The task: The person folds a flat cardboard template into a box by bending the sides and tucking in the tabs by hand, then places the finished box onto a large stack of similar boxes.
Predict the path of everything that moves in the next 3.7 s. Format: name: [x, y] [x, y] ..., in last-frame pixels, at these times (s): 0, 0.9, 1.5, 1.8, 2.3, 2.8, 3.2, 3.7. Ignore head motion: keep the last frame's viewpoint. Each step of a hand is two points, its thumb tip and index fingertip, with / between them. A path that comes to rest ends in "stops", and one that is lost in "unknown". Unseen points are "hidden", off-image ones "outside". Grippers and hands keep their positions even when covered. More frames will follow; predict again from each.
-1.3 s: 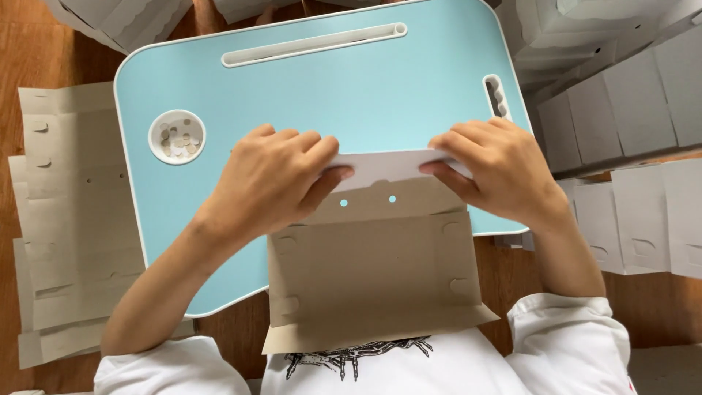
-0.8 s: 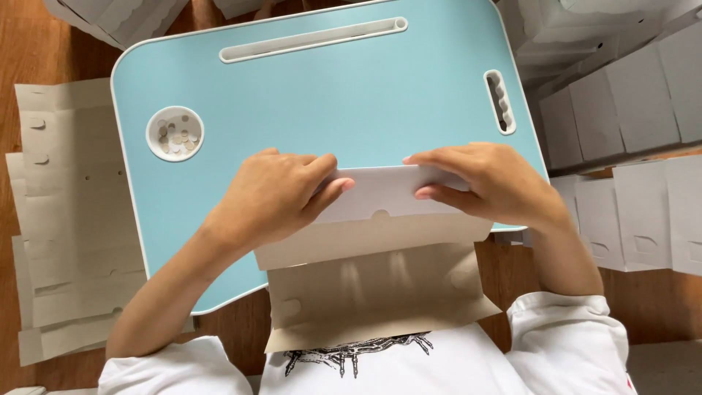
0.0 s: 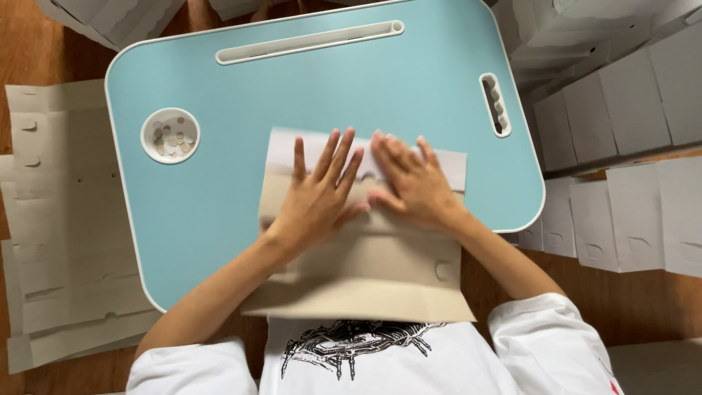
brown and white cardboard box template: [362, 228] [374, 91] [361, 92] [373, 95] [395, 101] [383, 106] [386, 110] [376, 102]
left hand: [367, 208]/[361, 150] [224, 209]/[261, 173] [242, 161]/[239, 163] [314, 175]/[289, 135] [331, 196]/[293, 138] [322, 196]/[312, 156] [312, 191]/[312, 184] [303, 184]/[320, 174]
right hand: [368, 199]/[372, 146] [484, 94]/[507, 53] [294, 229]/[280, 176] [307, 231]/[303, 185] [421, 194]/[411, 181] [377, 179]/[365, 175] [357, 198]/[358, 183] [334, 212]/[332, 195]

